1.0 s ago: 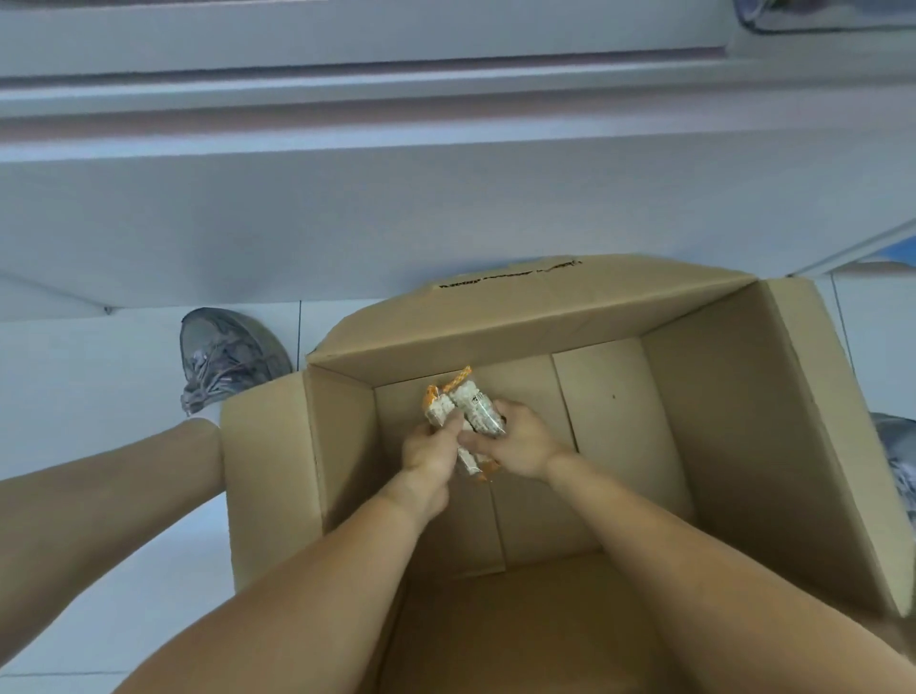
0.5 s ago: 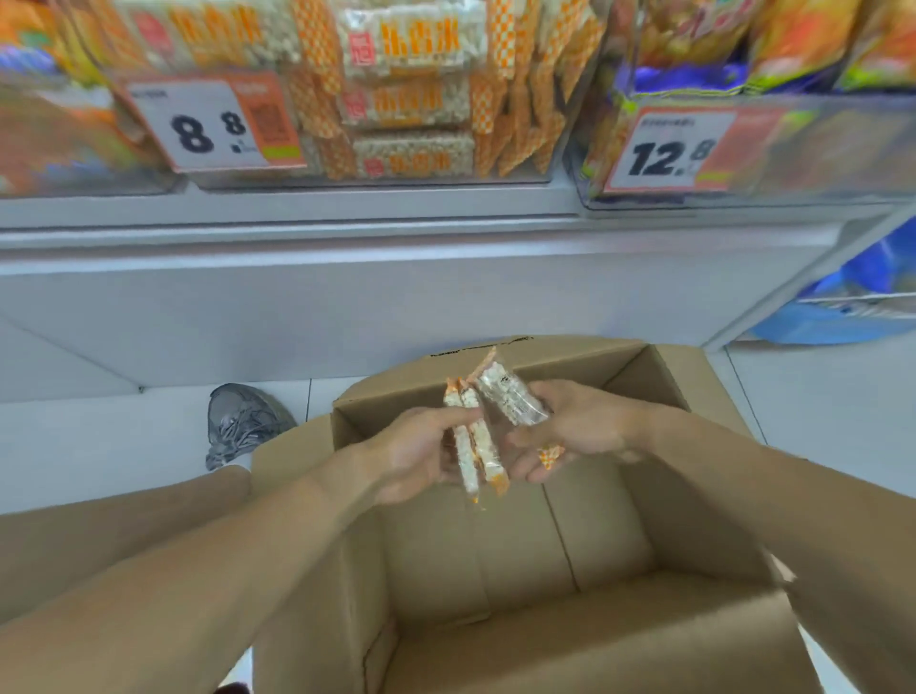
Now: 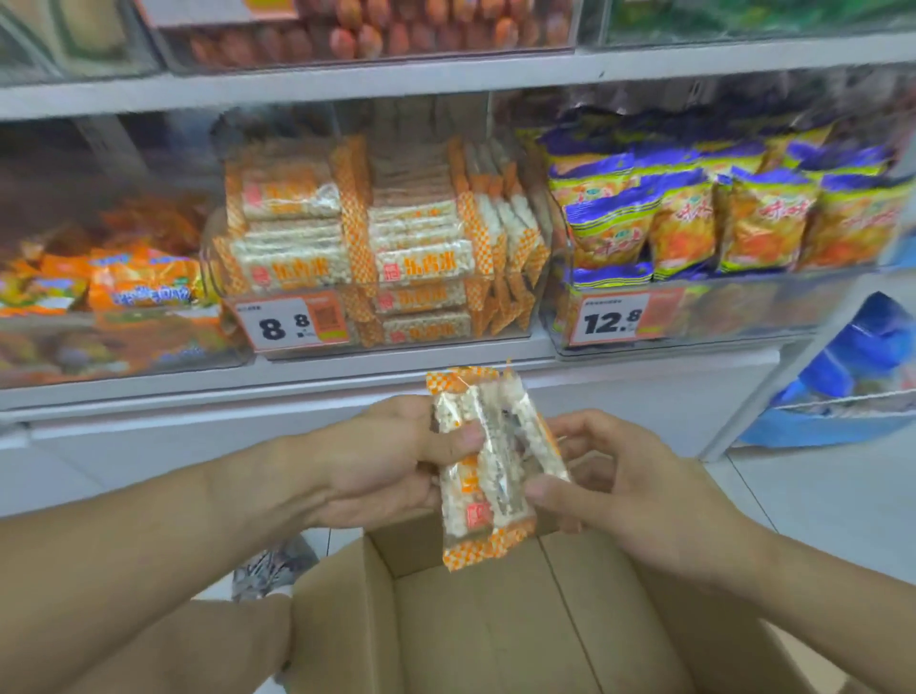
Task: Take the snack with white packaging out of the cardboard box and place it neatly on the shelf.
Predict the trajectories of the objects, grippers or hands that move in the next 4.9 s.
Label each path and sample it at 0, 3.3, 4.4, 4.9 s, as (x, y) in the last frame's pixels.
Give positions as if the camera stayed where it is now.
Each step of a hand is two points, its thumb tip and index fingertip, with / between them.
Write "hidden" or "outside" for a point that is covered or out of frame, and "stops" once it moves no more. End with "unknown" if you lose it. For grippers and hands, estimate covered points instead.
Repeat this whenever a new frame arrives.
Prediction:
bunch of white snack bars with orange checkered ends: (490, 465) (540, 397) (537, 421) (513, 434)
left hand: (491, 440)/(513, 431) (537, 424)/(527, 381) unknown
right hand: (524, 482)/(526, 445) (629, 423)/(590, 359) (637, 423)/(600, 370) (559, 438)/(537, 338)

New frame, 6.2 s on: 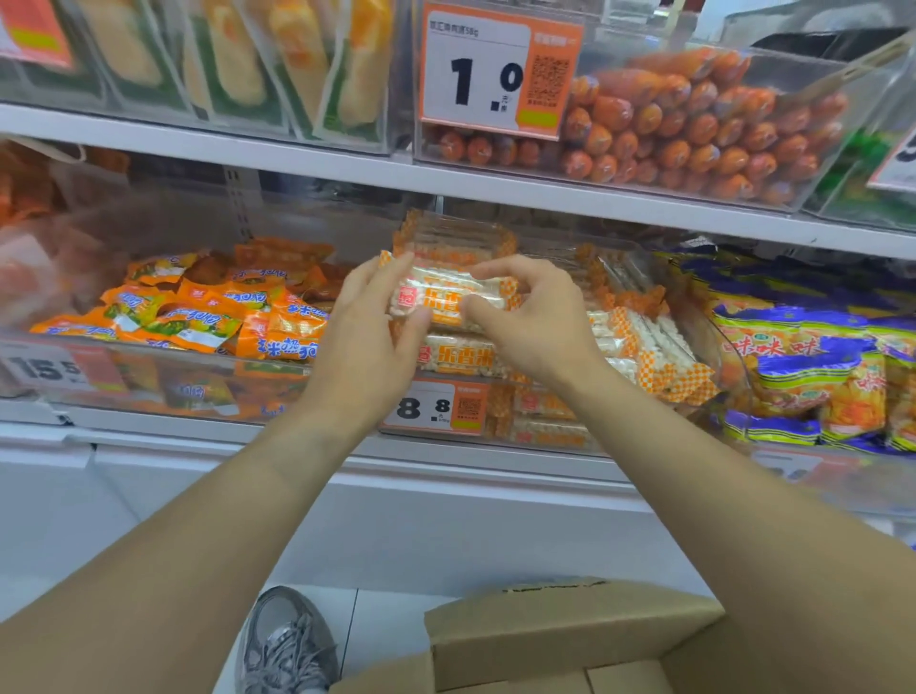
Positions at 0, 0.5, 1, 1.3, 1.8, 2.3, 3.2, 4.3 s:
bunch of white snack bars with orange checkered ends: (449, 295) (443, 297) (439, 301) (444, 298) (437, 300) (437, 304) (414, 297) (414, 297)
left hand: (424, 304)/(408, 246) (423, 313)/(421, 258) (423, 325)/(416, 264) (430, 323)/(421, 261) (423, 321)/(415, 262) (430, 328)/(415, 260) (596, 414)/(599, 338) (746, 450)/(748, 429)
right hand: (465, 296)/(470, 272) (455, 316)/(456, 274) (454, 322)/(452, 269) (452, 269)/(469, 229) (448, 254)/(460, 247) (488, 334)/(474, 307) (627, 337)/(650, 316) (867, 454)/(874, 448)

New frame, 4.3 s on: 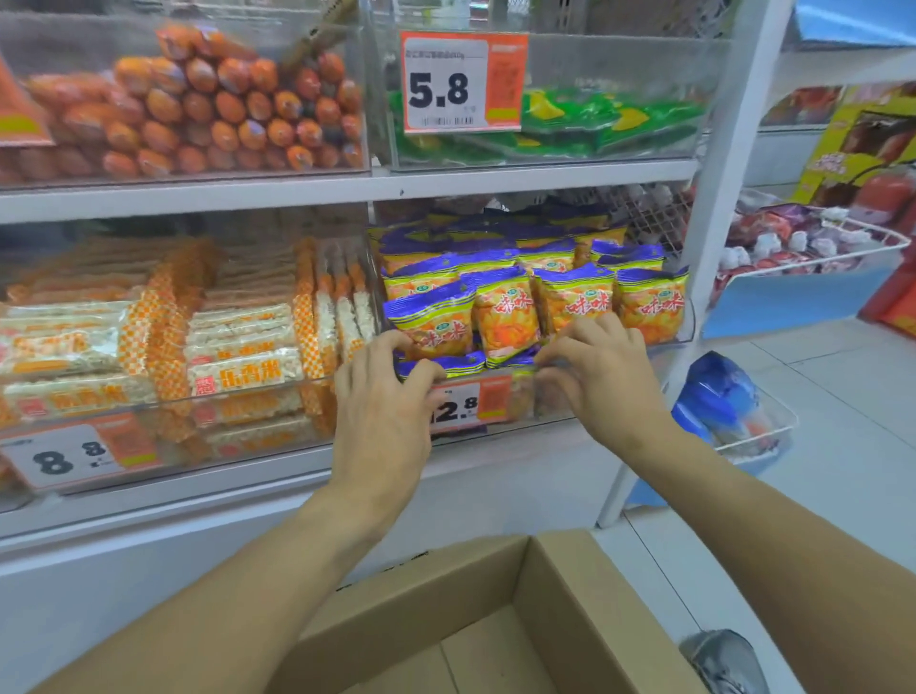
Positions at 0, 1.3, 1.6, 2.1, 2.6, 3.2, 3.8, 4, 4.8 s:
yellow snack bag with purple edges: (434, 322) hidden hidden (411, 297) (410, 295) (430, 293) stops
yellow snack bag with purple edges: (504, 315) (500, 305) (491, 313) (491, 312) (496, 314) (499, 306) (499, 297) stops
yellow snack bag with purple edges: (575, 301) (555, 295) (544, 304) (535, 301) (544, 300) (551, 287) (560, 281) stops
yellow snack bag with purple edges: (651, 305) (651, 305) (651, 305) (651, 305) (651, 305) (638, 276) (611, 285) (619, 286) (634, 286)
left hand: (432, 399)/(425, 378) (479, 263)/(462, 245) (434, 311)/(457, 250) (507, 274)/(473, 240) (511, 274)/(473, 239) (478, 333)/(469, 296) (490, 349)/(479, 304) (501, 355)/(494, 311) (471, 400)/(469, 367)
right hand: (540, 370)/(542, 363) (551, 279)/(562, 240) (527, 290)/(538, 259) (519, 279)/(526, 240) (529, 234)/(541, 205) (558, 330)/(547, 277) (612, 302)/(603, 247) (622, 298)/(617, 261) (585, 370)/(573, 364)

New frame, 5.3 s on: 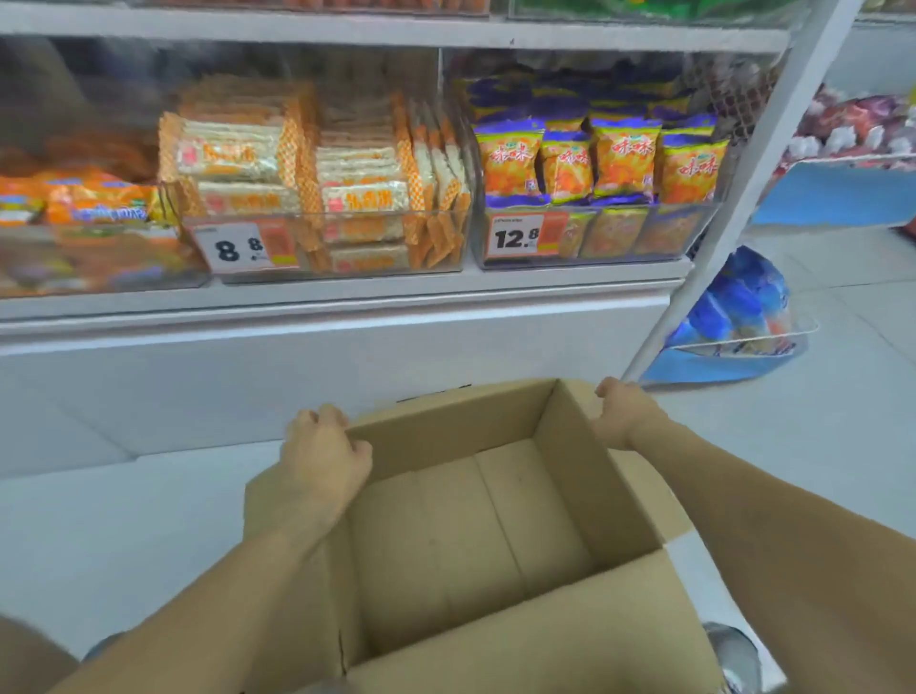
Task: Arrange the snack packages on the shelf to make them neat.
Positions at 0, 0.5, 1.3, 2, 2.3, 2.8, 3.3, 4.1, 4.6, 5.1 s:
open cardboard box: (472, 551) (471, 597) (318, 622) outside outside outside hidden hidden hidden hidden
left hand: (353, 440)/(339, 426) (301, 534)/(314, 532) outside unknown
right hand: (594, 423)/(602, 398) (584, 460)/(579, 453) (388, 227)/(388, 230) unknown

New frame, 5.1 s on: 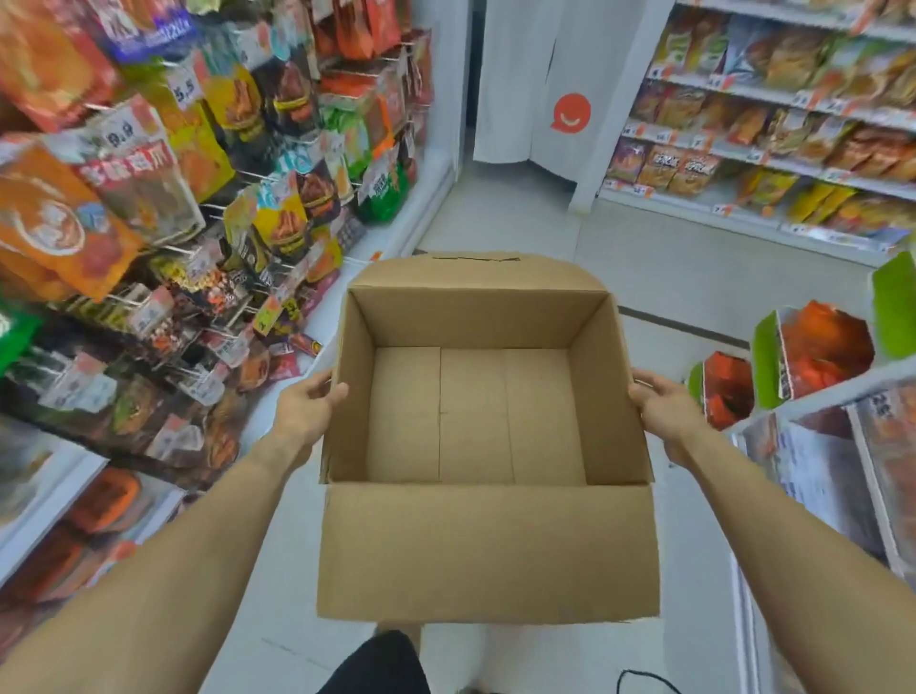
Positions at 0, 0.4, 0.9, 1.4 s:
open cardboard box: (482, 429) (478, 258) (474, 179) (446, 196)
left hand: (346, 387)/(333, 374) (379, 235)/(374, 233) (401, 189)/(401, 191) (404, 216)/(397, 225)
right hand: (630, 389)/(619, 371) (579, 220)/(571, 214) (523, 136)/(514, 136) (463, 165)/(465, 168)

